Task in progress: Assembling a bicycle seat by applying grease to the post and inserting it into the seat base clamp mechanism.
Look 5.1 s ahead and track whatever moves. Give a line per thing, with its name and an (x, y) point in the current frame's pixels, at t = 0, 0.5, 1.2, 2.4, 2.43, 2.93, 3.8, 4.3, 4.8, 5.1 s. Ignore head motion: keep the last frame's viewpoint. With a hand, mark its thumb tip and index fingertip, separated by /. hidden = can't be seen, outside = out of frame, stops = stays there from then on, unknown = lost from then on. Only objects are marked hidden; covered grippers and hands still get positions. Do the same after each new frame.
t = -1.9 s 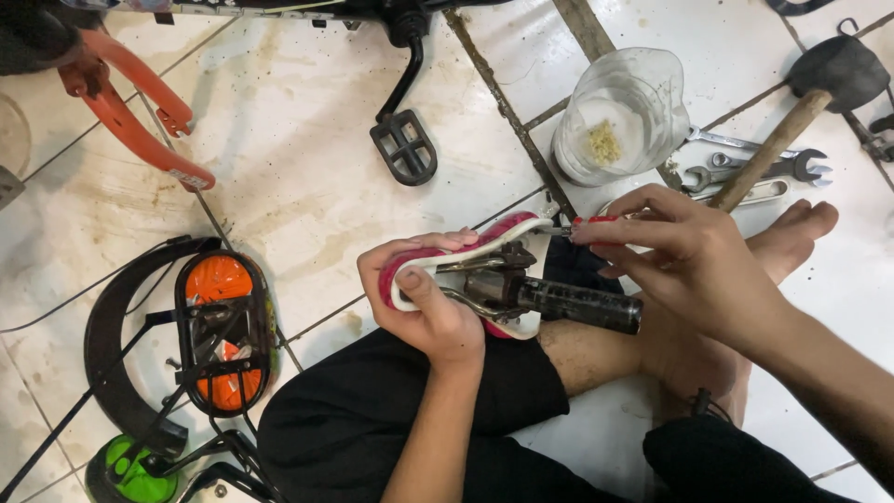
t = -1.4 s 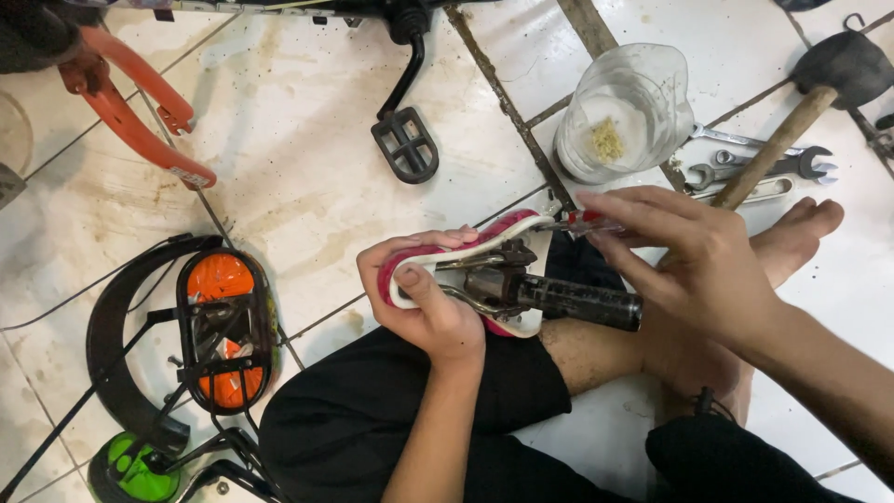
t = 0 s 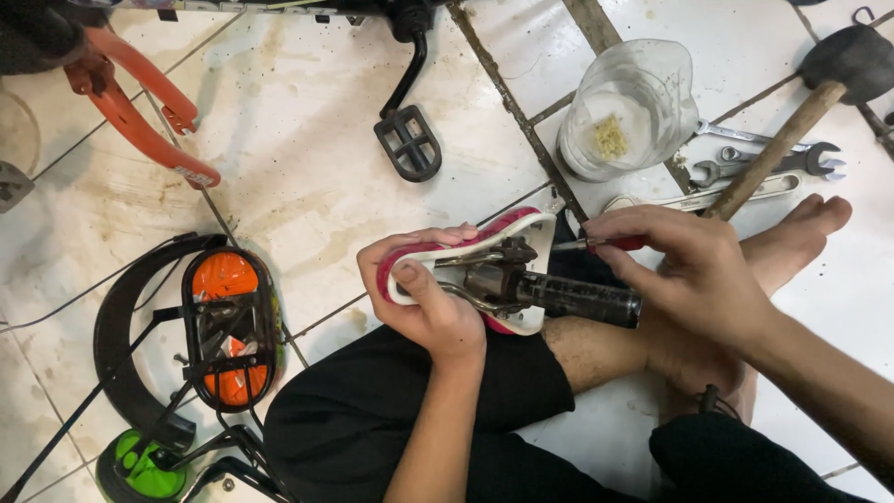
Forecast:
pink and white bicycle seat with black post: (486, 275) (512, 285) (457, 267) (431, 270) (432, 270) (428, 279) (436, 283) (425, 279) (431, 286) (431, 284)
small red-handled screwdriver: (609, 243) (601, 258) (590, 277) (554, 263) (552, 271) (510, 313) hidden hidden (488, 325) (499, 324)
left hand: (399, 260)/(418, 238) (445, 281)/(452, 253) (345, 233)/(386, 232) (293, 211)/(359, 220) (294, 213)/(359, 222) (317, 226)/(356, 234) (334, 265)/(353, 261) (322, 258)/(344, 258) (336, 259)/(353, 257) (335, 254)/(351, 252)
right hand: (611, 262)/(591, 237) (568, 238)/(556, 248) (567, 237)/(564, 228) (555, 276)/(543, 249) (554, 286)/(540, 258) (532, 319)/(513, 305) (493, 307)/(528, 327) (493, 337)/(480, 306) (526, 304)/(504, 289) (505, 317)/(494, 305)

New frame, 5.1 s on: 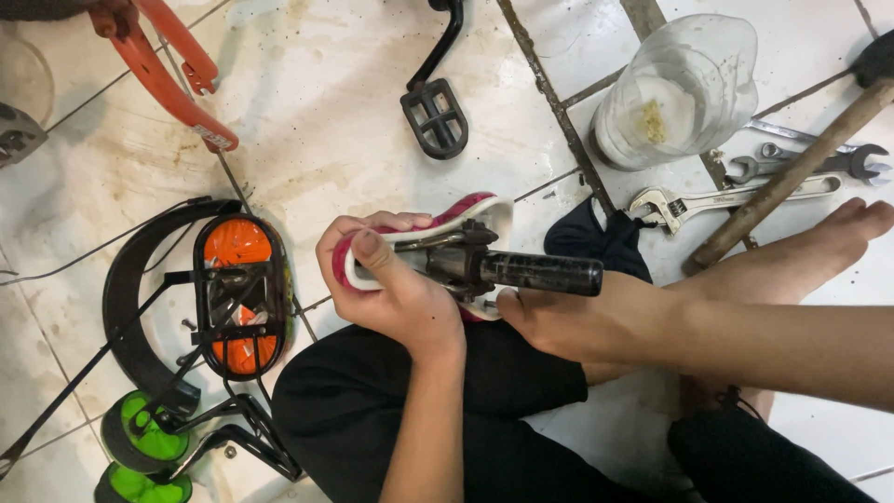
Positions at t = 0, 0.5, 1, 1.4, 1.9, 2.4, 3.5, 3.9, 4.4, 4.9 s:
pink and white bicycle seat with black post: (453, 261) (460, 259) (465, 260) (457, 252) (465, 255) (474, 264) (490, 265) (488, 260) (469, 260) (473, 259)
small red-handled screwdriver: (517, 308) (538, 308) (510, 307) (512, 301) (509, 295) (530, 315) (554, 318) (542, 313) (527, 307) (513, 302)
left hand: (351, 223)/(368, 223) (358, 226)/(377, 226) (370, 220)/(385, 221) (352, 218)/(374, 222) (367, 221)/(380, 220) (367, 227)/(395, 231) (401, 237)/(412, 233) (421, 245)/(418, 236) (380, 236)/(392, 234) (384, 237)/(394, 234)
right hand: (525, 301)/(515, 287) (523, 326)/(534, 309) (513, 319)/(519, 299) (524, 322)/(517, 293) (525, 306)/(528, 309) (532, 305)/(552, 343) (538, 296)/(555, 324) (528, 303)/(551, 325) (515, 316)/(508, 293) (518, 298)/(532, 318)

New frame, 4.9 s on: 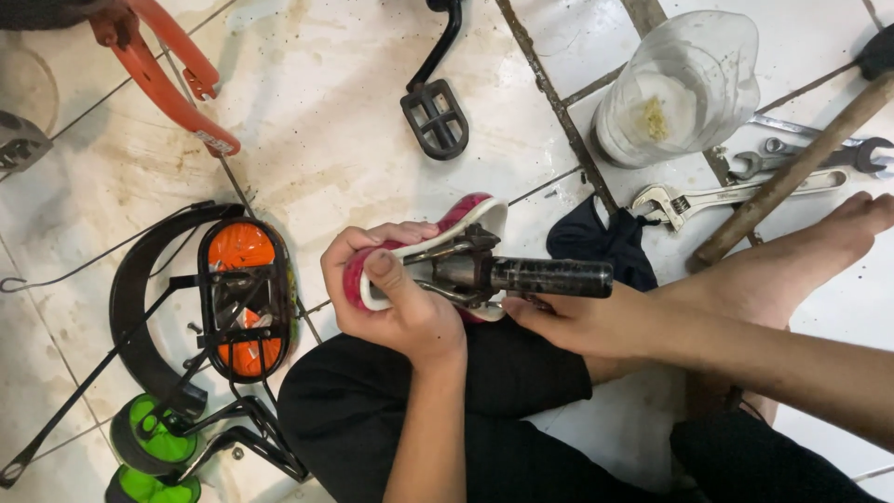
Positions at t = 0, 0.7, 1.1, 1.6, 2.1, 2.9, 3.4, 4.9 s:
small red-handled screwdriver: (506, 305) (518, 310) (519, 311) (526, 306) (498, 302) (514, 309) (530, 308) hidden
left hand: (367, 246)/(379, 243) (362, 249)/(378, 243) (367, 257)/(383, 247) (389, 270)/(395, 253) (369, 261)/(379, 249) (378, 265)/(386, 253) (377, 267)/(386, 251) (367, 268)/(377, 245)
right hand: (509, 301)/(524, 321) (519, 303)/(541, 332) (509, 304)/(539, 335) (511, 309)/(518, 318) (501, 321)/(509, 299) (501, 292)/(521, 324) (514, 292)/(528, 324) (521, 295)/(501, 288)

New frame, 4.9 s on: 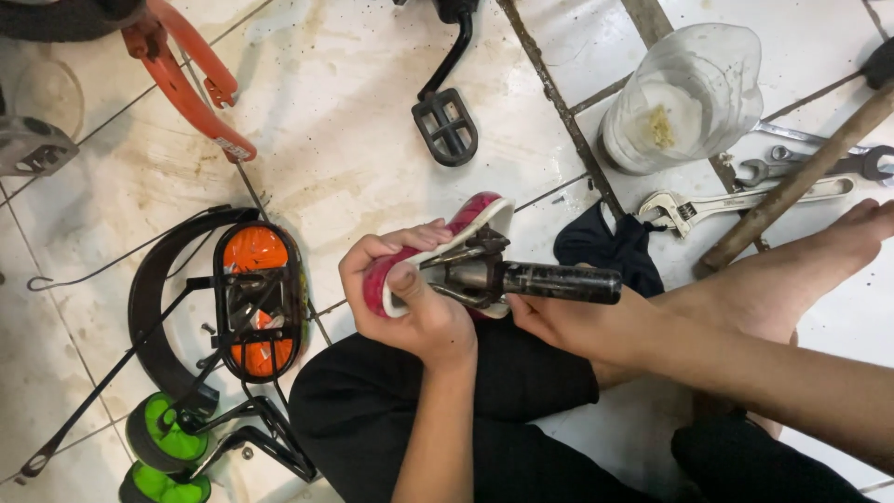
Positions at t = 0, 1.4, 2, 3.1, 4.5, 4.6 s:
pink and white bicycle seat with black post: (471, 270) (472, 260) (485, 251) (483, 281) (466, 283) (461, 281)
small red-handled screwdriver: hidden (554, 291) (556, 285) (556, 292) (537, 288) (535, 288)
left hand: (390, 270)/(398, 248) (380, 250)/(391, 240) (488, 256)/(459, 230) (484, 283)/(457, 270) (464, 279)/(440, 274) (464, 277)/(439, 268)
right hand: (537, 300)/(516, 293) (535, 296)/(528, 297) (568, 289)/(550, 296) (574, 282)/(572, 306) (538, 295)/(543, 296) (543, 281)/(541, 294)

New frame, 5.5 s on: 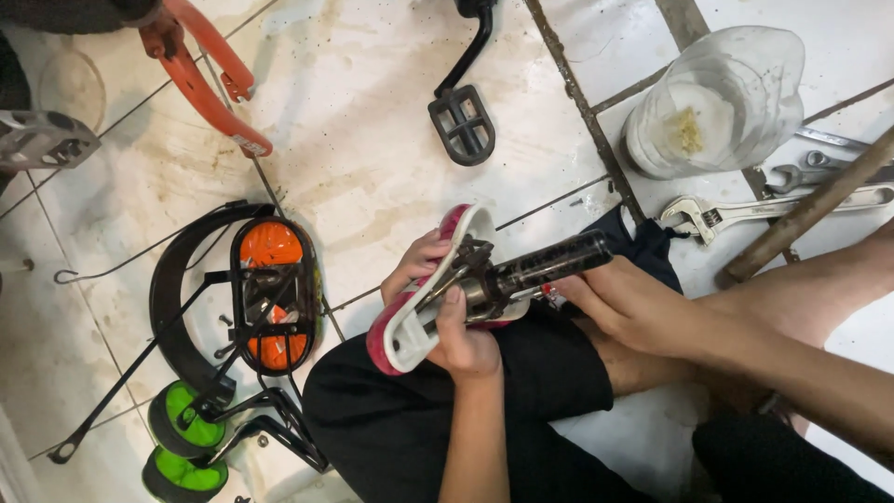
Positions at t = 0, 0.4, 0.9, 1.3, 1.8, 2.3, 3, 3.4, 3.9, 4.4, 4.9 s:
pink and white bicycle seat with black post: (465, 288) (461, 289) (457, 289) (466, 290) (461, 291) (460, 290) (462, 289) (454, 287) stops
small red-handled screwdriver: (548, 289) (559, 287) (561, 276) (556, 289) (562, 296) (554, 296) (543, 295) (559, 285) (557, 286) (549, 289) (543, 292)
left hand: (471, 281)/(438, 277) (458, 303)/(424, 271) (469, 294)/(429, 275) (458, 303)/(426, 277) (455, 305)/(425, 279) (452, 305)/(424, 276) (453, 302)/(426, 274) (474, 290)/(432, 280) (441, 302)/(416, 276) stops
right hand: (565, 285)/(549, 292) (572, 299)/(553, 292) (559, 294)/(542, 279) (570, 269)/(587, 306) (580, 306)/(550, 295) (561, 311)/(540, 307) (563, 292)/(542, 285) (561, 309)/(542, 268) (583, 288)/(545, 268) (597, 299)/(540, 293) (554, 280)/(546, 295)

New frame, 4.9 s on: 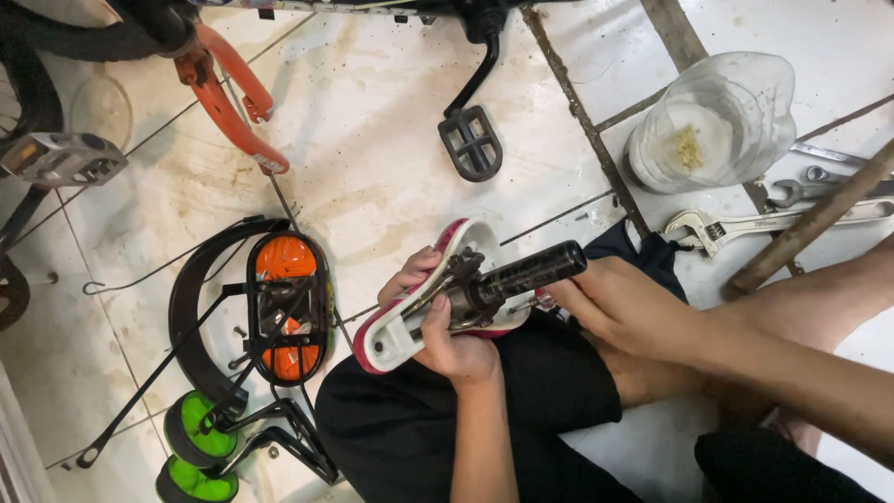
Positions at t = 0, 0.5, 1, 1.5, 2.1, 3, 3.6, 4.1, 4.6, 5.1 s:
pink and white bicycle seat with black post: (453, 292) (451, 293) (457, 294) (447, 291) (437, 290) (472, 298) (475, 299) (463, 294) (466, 294) (455, 292)
left hand: (445, 305)/(420, 279) (444, 307)/(418, 281) (447, 309)/(420, 280) (455, 284)/(421, 281) (437, 284)/(411, 284) (472, 296)/(454, 287) (475, 294)/(458, 285) (463, 289)/(446, 282) (462, 284)/(446, 282) (449, 284)/(438, 284)
right hand: (555, 285)/(548, 300) (558, 299)/(544, 293) (566, 302)/(550, 293) (556, 282)/(538, 294) (565, 307)/(546, 274) (514, 310)/(529, 307) (512, 330)/(535, 324) (510, 314)/(551, 326) (508, 309)/(558, 324) (545, 292)/(526, 278)

